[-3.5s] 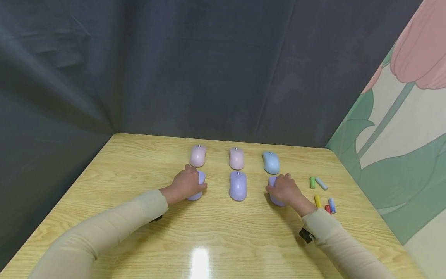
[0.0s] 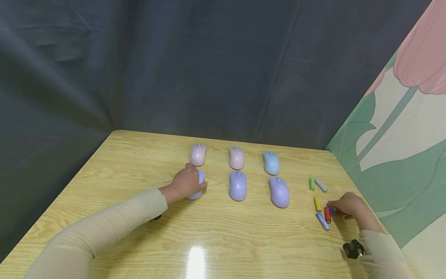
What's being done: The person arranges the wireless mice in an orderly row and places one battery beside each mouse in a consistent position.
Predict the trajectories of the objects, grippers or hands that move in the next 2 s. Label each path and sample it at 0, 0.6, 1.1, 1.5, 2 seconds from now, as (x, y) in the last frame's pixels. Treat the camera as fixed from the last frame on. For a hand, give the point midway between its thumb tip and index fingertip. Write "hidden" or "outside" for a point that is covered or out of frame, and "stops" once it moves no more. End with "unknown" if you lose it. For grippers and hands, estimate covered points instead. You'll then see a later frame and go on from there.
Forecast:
blue battery: (332, 208) (333, 210) (334, 206) (330, 192) (314, 178)
right hand: (339, 206) (340, 206) (340, 204) (333, 191) (320, 176)

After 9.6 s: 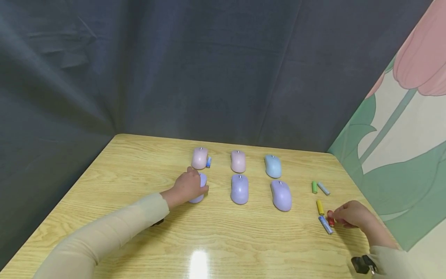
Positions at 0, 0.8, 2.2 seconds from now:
red battery: (330, 219) (331, 218) (295, 169)
right hand: (338, 217) (336, 219) (300, 170)

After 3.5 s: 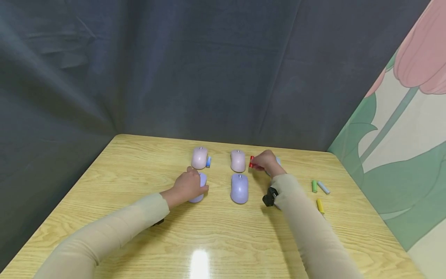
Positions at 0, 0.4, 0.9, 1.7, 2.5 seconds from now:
right hand: (257, 163) (256, 165) (255, 165) (255, 164) (268, 152)

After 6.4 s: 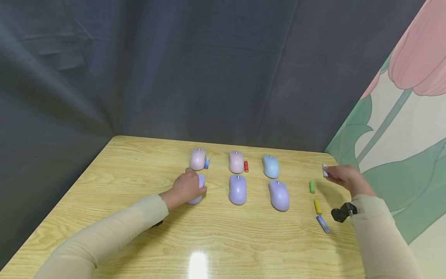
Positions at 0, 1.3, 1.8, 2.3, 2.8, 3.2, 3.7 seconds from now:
pale gray-blue battery: (325, 170) (286, 170) (285, 173) stops
right hand: (327, 169) (292, 169) (290, 173) (289, 172) (289, 171) (291, 170) (304, 164)

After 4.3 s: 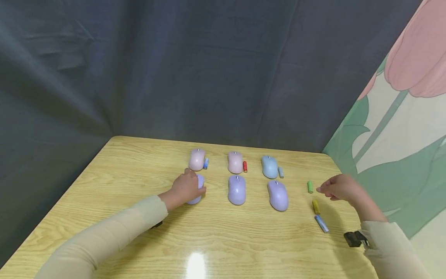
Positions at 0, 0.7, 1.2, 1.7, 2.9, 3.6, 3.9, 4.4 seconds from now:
blue battery with silver end: (321, 224) (321, 224) (322, 223) (320, 223) (258, 190) (218, 190) (210, 193) (210, 192)
right hand: (324, 191) (328, 222) (326, 223) (324, 222) (262, 190) (224, 191) (217, 196) (216, 193)

